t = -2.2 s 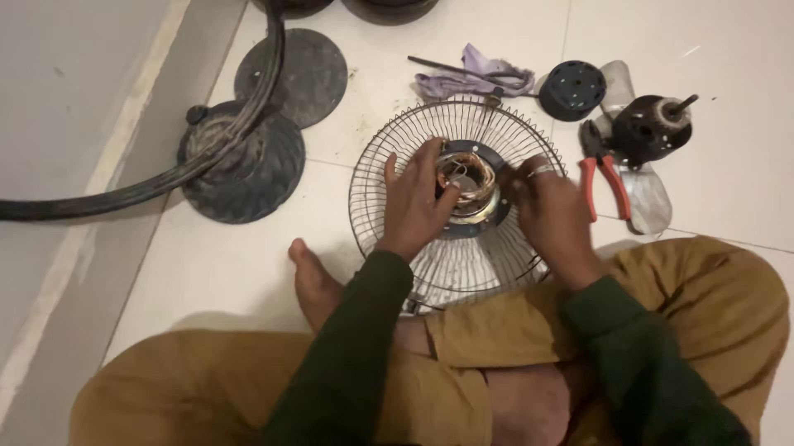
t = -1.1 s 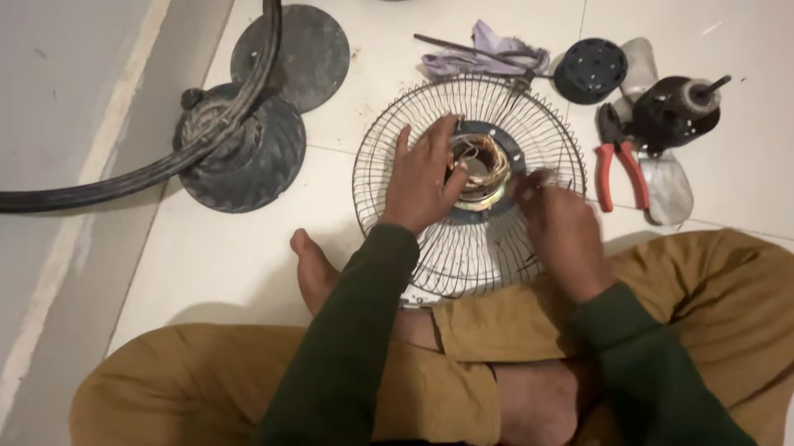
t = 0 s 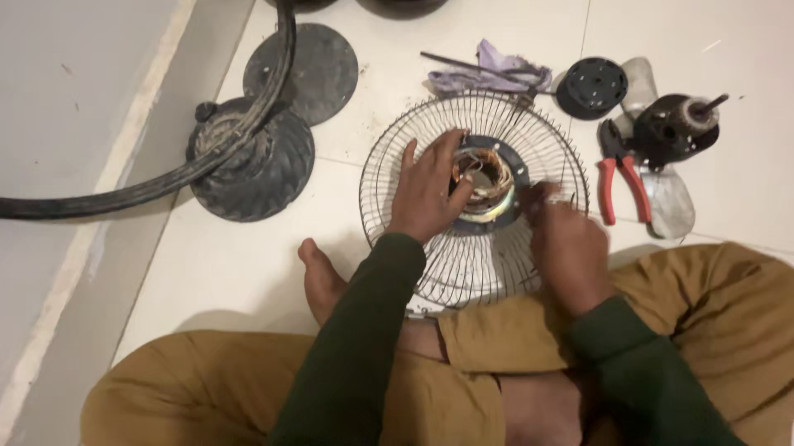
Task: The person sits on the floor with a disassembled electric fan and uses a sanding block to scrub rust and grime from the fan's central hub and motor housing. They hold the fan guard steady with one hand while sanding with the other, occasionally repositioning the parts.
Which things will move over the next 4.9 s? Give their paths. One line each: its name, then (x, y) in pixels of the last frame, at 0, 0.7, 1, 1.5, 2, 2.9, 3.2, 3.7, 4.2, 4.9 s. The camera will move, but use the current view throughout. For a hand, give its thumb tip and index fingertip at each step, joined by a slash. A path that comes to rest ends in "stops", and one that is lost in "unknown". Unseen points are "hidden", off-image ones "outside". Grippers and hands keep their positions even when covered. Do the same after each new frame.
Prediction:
wire fan guard with copper motor coil: (474, 192) (475, 193) (475, 194) (474, 192) (474, 191) (472, 191) (474, 192) (473, 194) (451, 200) (457, 198)
brown sanding block: (530, 199) (528, 216) (530, 200) (536, 175) (521, 173) (509, 130) (511, 127) (589, 118) (597, 190) (503, 185)
left hand: (468, 182)/(457, 129) (466, 181)/(457, 132) (467, 182)/(458, 132) (467, 183)/(457, 132) (469, 183)/(460, 131) (471, 184)/(460, 132) (472, 184)/(462, 131) (466, 185)/(461, 132) (434, 179)/(467, 132) (450, 199)/(433, 156)
right hand: (533, 216)/(533, 204) (520, 226)/(528, 209) (530, 215)/(528, 200) (538, 185)/(548, 171) (523, 172)/(528, 158) (519, 153)/(527, 135) (516, 144)/(528, 127) (562, 118)/(571, 105) (609, 187)/(612, 185) (510, 193)/(521, 178)

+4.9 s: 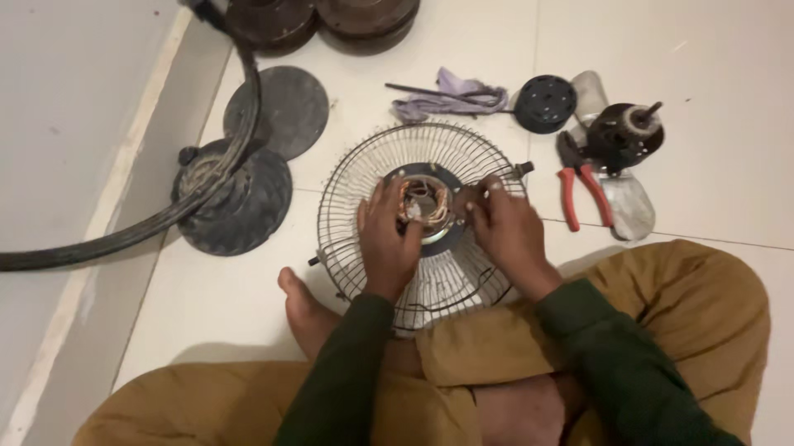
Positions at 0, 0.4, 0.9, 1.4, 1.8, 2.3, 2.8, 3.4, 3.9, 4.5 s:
wire fan guard with copper motor coil: (423, 217) (424, 216) (426, 212) (430, 211) (430, 211) (434, 212) (440, 213) stops
brown sanding block: (466, 201) (466, 184) (472, 184) (427, 160) (431, 157) (428, 163) (421, 156) (502, 67) (507, 191) (487, 207)
left hand: (416, 219)/(396, 179) (420, 219)/(402, 180) (420, 216)/(407, 177) (425, 216)/(412, 177) (427, 215)/(414, 177) (433, 216)/(416, 178) (441, 215)/(423, 176) (441, 219)/(422, 182) (345, 193)/(353, 172) (422, 242)/(418, 232)
right hand: (474, 208)/(483, 192) (467, 185)/(476, 168) (472, 190)/(481, 174) (443, 157)/(437, 141) (443, 155)/(447, 140) (444, 167)/(441, 153) (437, 169)/(444, 147) (489, 82)/(511, 68) (521, 195)/(527, 180) (501, 214)/(496, 199)

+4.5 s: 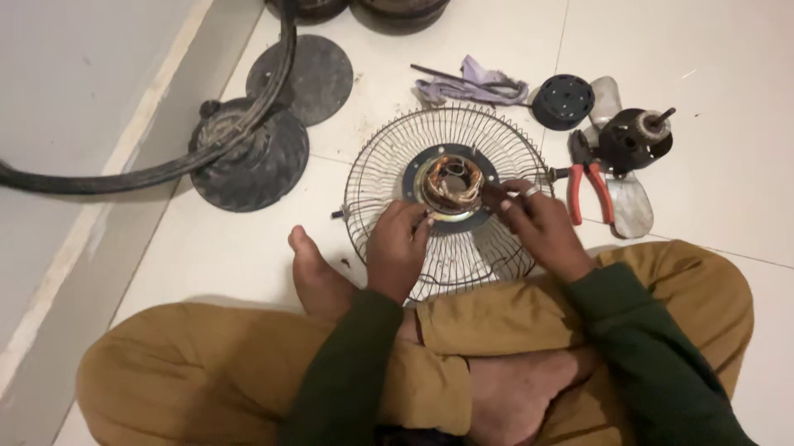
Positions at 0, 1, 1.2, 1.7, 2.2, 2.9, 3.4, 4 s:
brown sanding block: (495, 196) (533, 187) (523, 183) (522, 184) (523, 185) (522, 185) (504, 177) (504, 179)
left hand: (428, 221)/(425, 210) (430, 202)/(427, 200) (436, 207)/(440, 180) (440, 183)/(427, 177) (451, 188)/(454, 172) (453, 196)/(450, 186) (424, 183)/(418, 171) (448, 206)/(420, 166)
right hand: (509, 204)/(504, 189) (548, 189)/(542, 184) (540, 189)/(534, 184) (539, 187)/(534, 183) (539, 188)/(534, 183) (537, 190)/(531, 184) (507, 193)/(516, 169) (505, 205)/(511, 163)

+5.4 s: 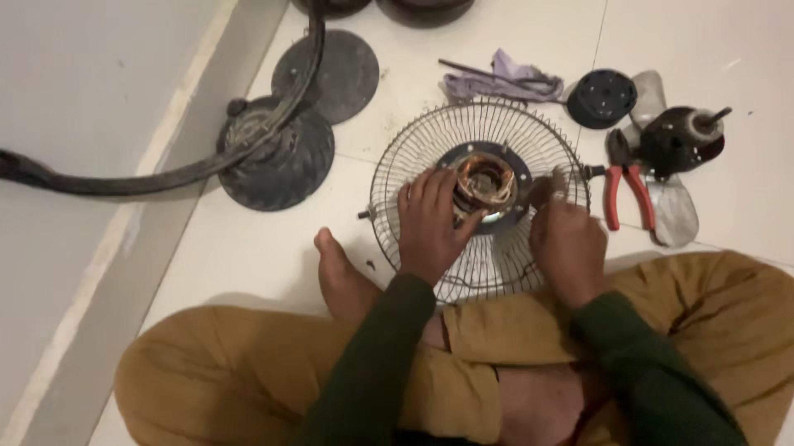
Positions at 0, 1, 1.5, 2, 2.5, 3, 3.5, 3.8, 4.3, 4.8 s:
brown sanding block: (540, 191) (518, 200) (528, 179) (528, 173) (505, 190) (522, 192) (553, 155) (545, 171) (500, 233) (512, 216)
right hand: (534, 222)/(540, 224) (525, 214)/(537, 171) (525, 201)/(535, 168) (524, 207)/(532, 210) (525, 211)/(526, 169) (528, 208)/(535, 164) (536, 194)/(542, 198) (533, 209)/(537, 209) (533, 244)/(524, 231) (531, 252)/(524, 237)

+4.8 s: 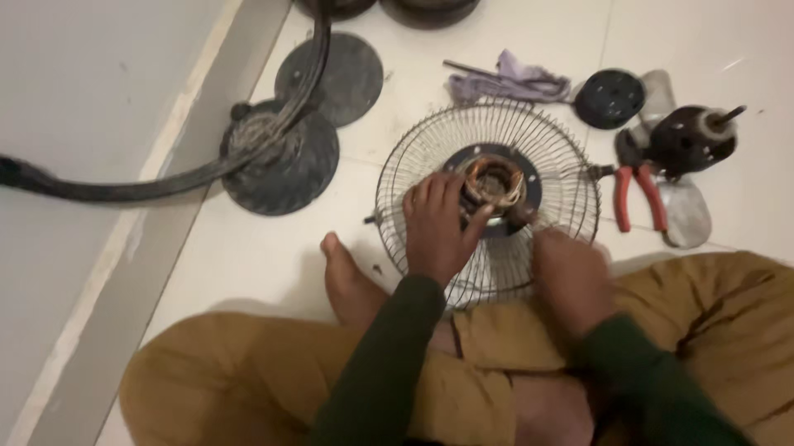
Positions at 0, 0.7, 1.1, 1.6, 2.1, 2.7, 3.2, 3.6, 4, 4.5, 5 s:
brown sanding block: (520, 218) (517, 212) (523, 211) (551, 192) (540, 195) (533, 196) (532, 198) (548, 200) (539, 200) (542, 199) (553, 205)
left hand: (489, 208)/(462, 177) (481, 205)/(449, 173) (477, 234)/(432, 175) (477, 232)/(439, 177) (468, 233)/(451, 193) (481, 268)/(449, 211) (485, 275)/(456, 207) (477, 258)/(441, 203) (482, 234)/(447, 185) (484, 233)/(448, 184) (477, 229)/(449, 183)
right hand: (540, 254)/(531, 238) (543, 231)/(537, 221) (544, 223)/(549, 221) (558, 208)/(561, 190) (548, 207)/(550, 197) (542, 211)/(545, 203) (540, 214)/(547, 202) (553, 212)/(567, 188) (546, 217)/(551, 188) (553, 218)/(554, 193) (566, 212)/(570, 181)

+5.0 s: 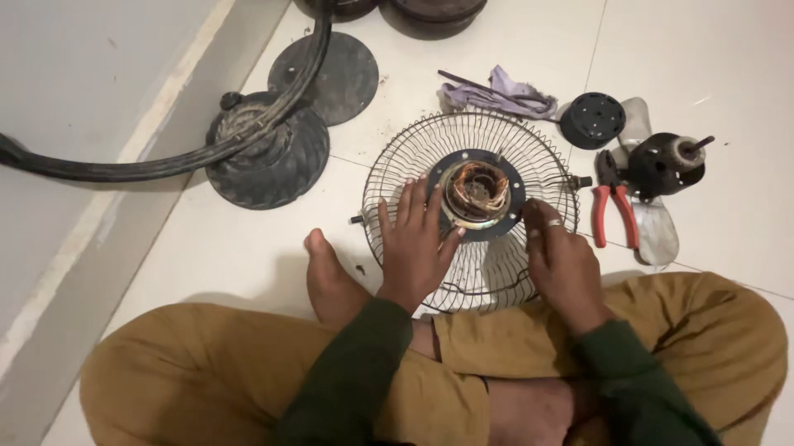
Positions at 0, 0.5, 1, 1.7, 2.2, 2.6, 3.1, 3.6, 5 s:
brown sanding block: (532, 214) (552, 192) (538, 193) (491, 234) (506, 220) (496, 227) (463, 236) (461, 240) (494, 239)
left hand: (459, 232)/(435, 185) (460, 230)/(437, 186) (457, 225)/(438, 188) (458, 227)/(437, 185) (455, 235)/(435, 186) (445, 234)/(434, 189) (432, 230)/(434, 188) (429, 230)/(419, 181) (430, 230)/(424, 183)
right hand: (544, 221)/(549, 193) (536, 219)/(536, 197) (526, 224)/(527, 230) (518, 254)/(518, 254) (517, 253)/(505, 220) (511, 255)/(497, 226) (492, 255)/(475, 224) (493, 260)/(474, 226) (527, 251)/(509, 226)

